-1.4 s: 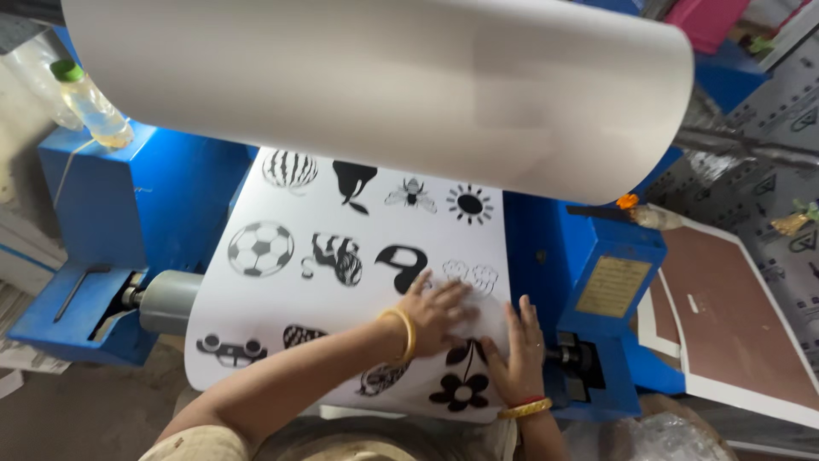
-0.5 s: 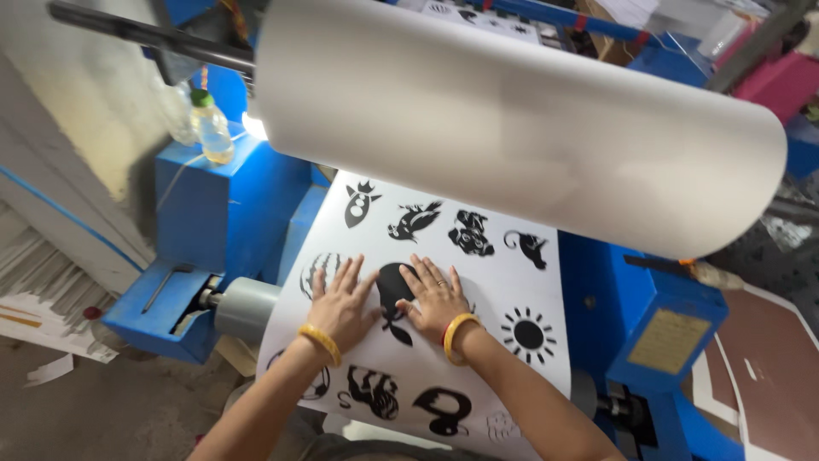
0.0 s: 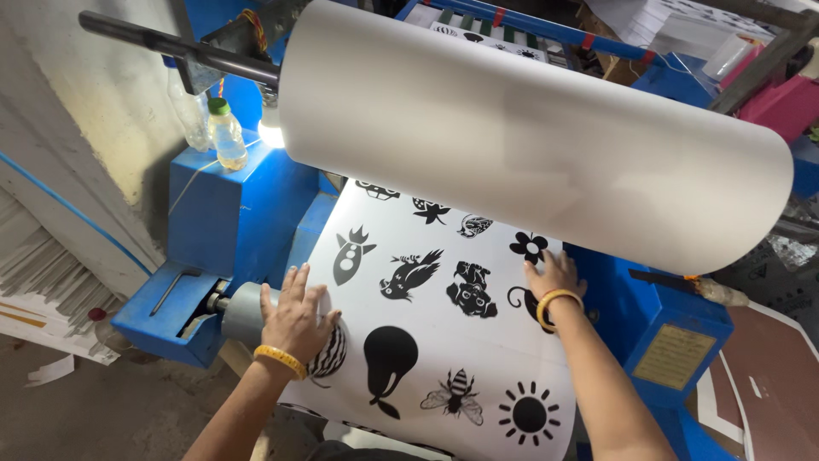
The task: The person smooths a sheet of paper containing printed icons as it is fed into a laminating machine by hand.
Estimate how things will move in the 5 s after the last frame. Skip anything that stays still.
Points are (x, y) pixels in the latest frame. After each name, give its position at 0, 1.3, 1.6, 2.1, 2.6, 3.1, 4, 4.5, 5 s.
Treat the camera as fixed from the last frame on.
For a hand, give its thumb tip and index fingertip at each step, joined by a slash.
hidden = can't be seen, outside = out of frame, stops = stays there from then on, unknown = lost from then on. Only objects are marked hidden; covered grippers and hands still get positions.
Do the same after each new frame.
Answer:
left hand: (336, 312)/(322, 287) (408, 254)/(404, 249) (396, 241)/(386, 227) (376, 224)/(357, 193) (383, 226)/(370, 197) (421, 238)/(421, 205) (362, 214)/(336, 182) (371, 248)/(359, 231) (359, 307)/(348, 276)
right hand: (518, 259)/(543, 241) (478, 274)/(479, 266) (497, 262)/(506, 236) (519, 265)/(537, 240) (505, 257)/(525, 231) (480, 260)/(492, 235) (545, 280)/(577, 257) (519, 298)/(538, 273) (497, 364)/(507, 336)

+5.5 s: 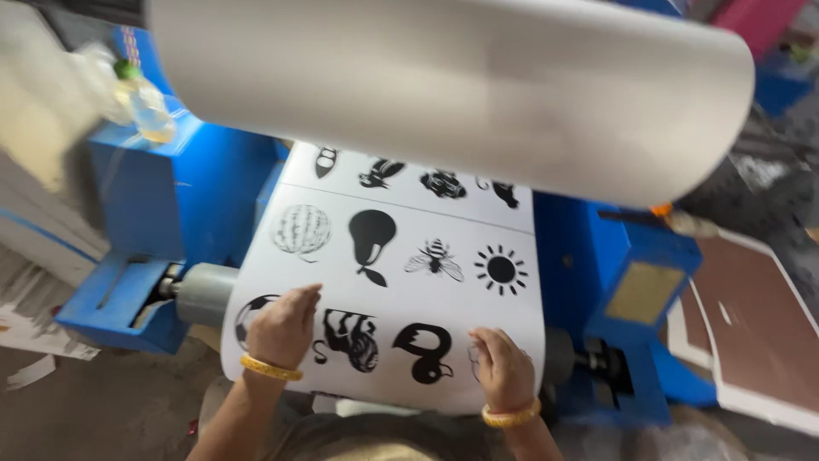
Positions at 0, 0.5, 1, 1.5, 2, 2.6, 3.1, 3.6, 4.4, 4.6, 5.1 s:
white paper sheet with black printed icons: (399, 282) (394, 275) (399, 270) (378, 225) (375, 241) (407, 234) (400, 250) (371, 236) (396, 233) (400, 241) (392, 259)
left hand: (320, 297)/(316, 290) (327, 316)/(319, 305) (355, 340)/(341, 306) (395, 335)/(393, 291) (259, 284)/(231, 263) (474, 315)/(483, 281) (294, 213)/(278, 190) (266, 301)/(244, 275) (395, 279)/(388, 244) (468, 294)/(469, 253) (383, 202)/(370, 171)
right hand: (476, 341)/(475, 332) (443, 355)/(455, 323) (438, 368)/(447, 332) (405, 329)/(407, 275) unknown

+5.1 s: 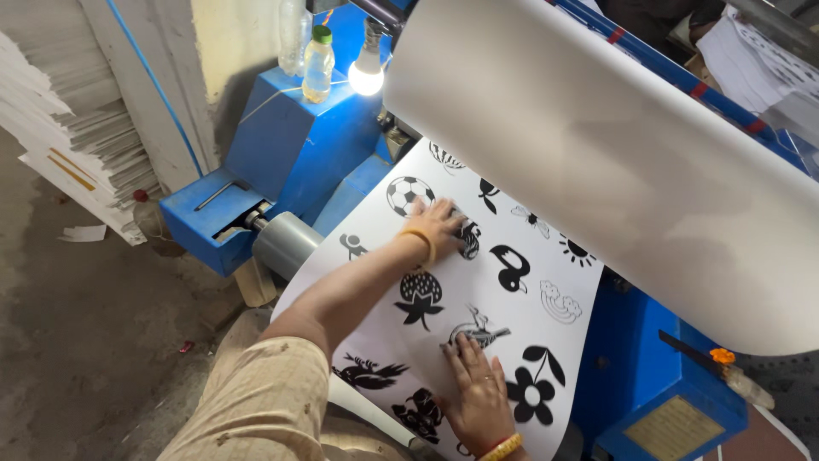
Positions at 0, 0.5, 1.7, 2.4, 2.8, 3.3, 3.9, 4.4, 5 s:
white paper sheet with black printed icons: (454, 301) (461, 277) (468, 285) (460, 260) (465, 282) (447, 298) (437, 308) (444, 300) (448, 294)
left hand: (470, 246)/(469, 214) (387, 282)/(384, 245) (504, 298)/(509, 263) (343, 272)/(337, 234) (342, 288)/(341, 254) (406, 316)/(418, 284) (519, 321)/(529, 292) (371, 215)/(360, 190) (305, 273)/(297, 230)
right hand: (434, 393)/(451, 345) (451, 284)/(456, 254) (519, 362)/(530, 332) (425, 299)/(427, 263) (479, 263)/(493, 236) (550, 347)/(567, 325) (479, 416)/(513, 384) (470, 398)/(497, 361) (367, 284)/(377, 246)

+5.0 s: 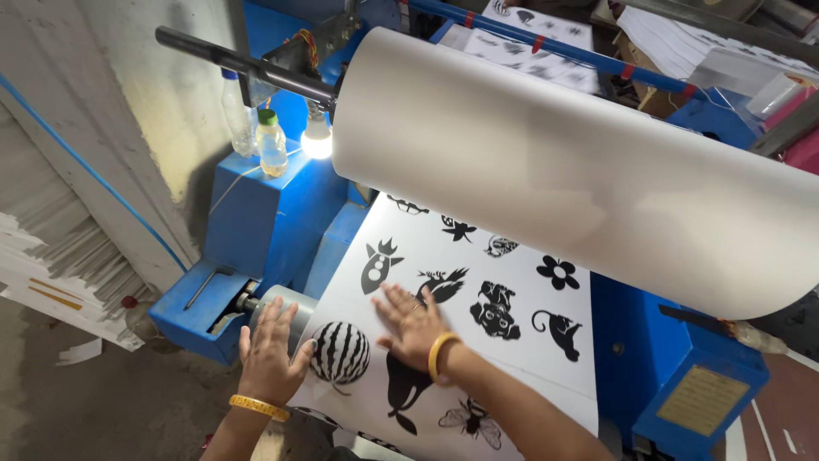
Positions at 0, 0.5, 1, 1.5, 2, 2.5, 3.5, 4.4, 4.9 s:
white paper sheet with black printed icons: (454, 327) (454, 337) (450, 340) (447, 332) (451, 338) (455, 330) (449, 343) (447, 338) (459, 340)
left hand: (310, 345)/(292, 304) (332, 355)/(323, 316) (475, 392)/(477, 346) (487, 290)/(476, 260) (331, 307)/(320, 298) (314, 348)/(304, 331) (514, 399)/(514, 354) (560, 385)/(567, 341) (416, 260)/(401, 225)
right hand: (374, 340)/(373, 298) (509, 289)/(525, 266) (536, 400)/(555, 370) (532, 429)/(551, 395) (484, 398)/(498, 352) (400, 300)/(412, 262) (546, 412)/(575, 377) (444, 390)/(444, 371) (435, 351)/(441, 307)

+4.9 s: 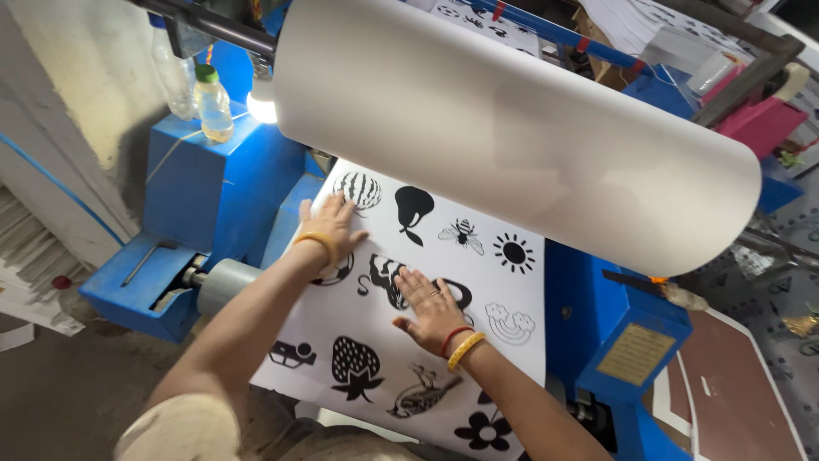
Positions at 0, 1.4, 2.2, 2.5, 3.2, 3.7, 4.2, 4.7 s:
white paper sheet with black printed icons: (416, 307) (406, 310) (415, 291) (423, 310) (411, 309) (403, 310) (405, 308) (417, 295)
left hand: (372, 229)/(356, 194) (488, 302)/(484, 265) (330, 333)/(316, 292) (307, 341)/(292, 298) (377, 341)/(370, 302) (480, 298)/(479, 262) (316, 255)/(288, 218) (278, 317)/(265, 291)
right hand: (392, 319)/(398, 276) (507, 391)/(537, 359) (372, 366)/(381, 313) (354, 271)/(363, 236) (491, 346)/(511, 314) (483, 372)/(507, 334) (507, 363)/(536, 333) (436, 348)/(450, 308)

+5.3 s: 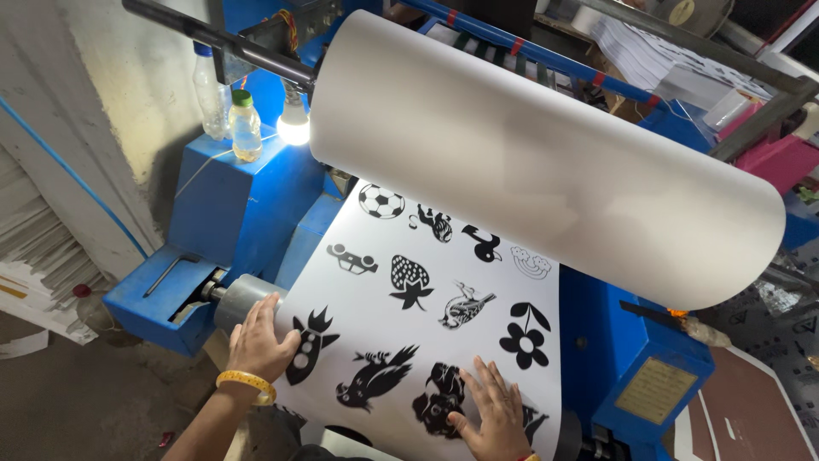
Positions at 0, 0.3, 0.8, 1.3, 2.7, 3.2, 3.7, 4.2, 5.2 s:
white paper sheet with black printed icons: (429, 320) (425, 315) (427, 317) (424, 324) (427, 313) (429, 324) (424, 327) (425, 322) (427, 337)
left hand: (296, 332)/(271, 292) (297, 339)/(268, 300) (286, 365)/(255, 321) (284, 358)/(254, 317) (374, 376)/(367, 327) (389, 296)/(373, 252) (350, 272)/(317, 233) (350, 272)/(319, 234) (441, 290)/(435, 254)
right hand: (450, 416)/(463, 370) (441, 418)/(454, 377) (445, 454)/(460, 408) (484, 451)/(507, 413) (456, 430)/(480, 384) (493, 385)/(524, 348) (529, 376)/(560, 350) (521, 372)/(550, 344) (471, 309)/(487, 278)

